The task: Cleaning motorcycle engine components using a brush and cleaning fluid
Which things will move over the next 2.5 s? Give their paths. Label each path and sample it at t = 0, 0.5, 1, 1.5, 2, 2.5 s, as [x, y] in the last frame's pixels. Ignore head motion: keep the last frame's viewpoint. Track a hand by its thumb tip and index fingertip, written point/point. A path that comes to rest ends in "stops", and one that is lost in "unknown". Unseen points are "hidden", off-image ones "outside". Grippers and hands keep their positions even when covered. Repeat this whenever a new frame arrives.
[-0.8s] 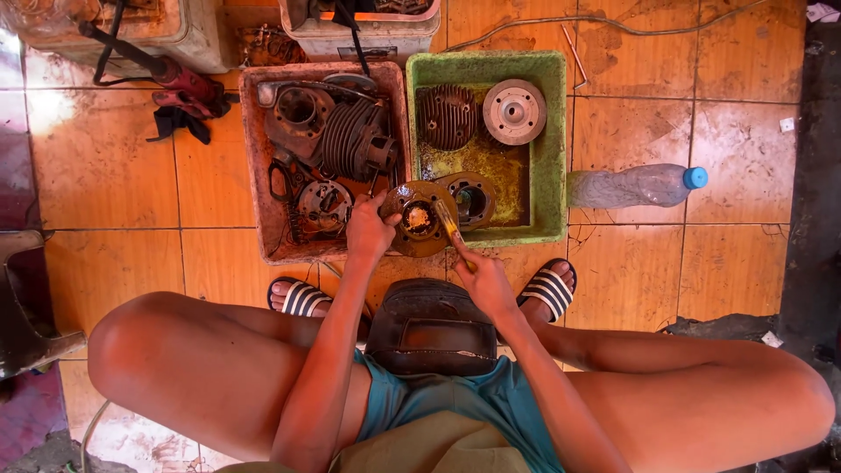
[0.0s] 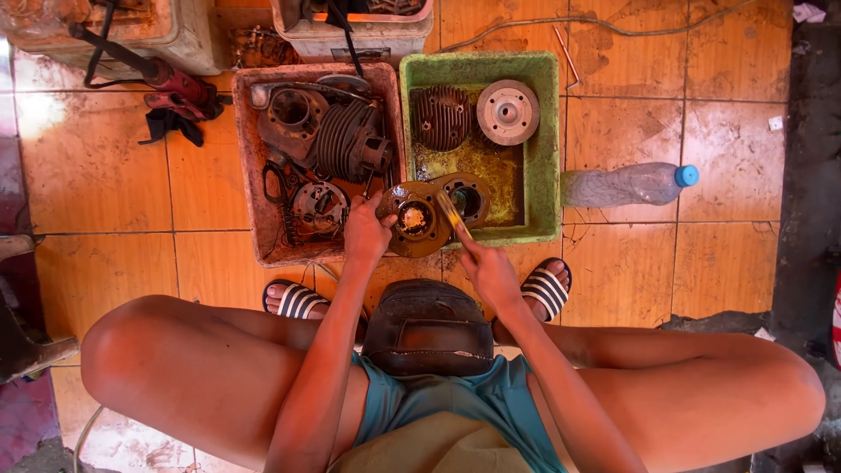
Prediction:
yellow-handled cleaning brush: [456, 222] [453, 227] [457, 204] [451, 222] stops
left hand: [398, 215]/[382, 195] [398, 217]/[383, 194] [399, 217]/[385, 195] [398, 217]/[383, 194] [399, 219]/[383, 194] [396, 184]/[389, 187]
right hand: [465, 257]/[458, 231] [459, 263]/[457, 246] [475, 231]/[468, 220] [461, 252]/[453, 228] [455, 263]/[451, 239] [443, 257]/[446, 241]

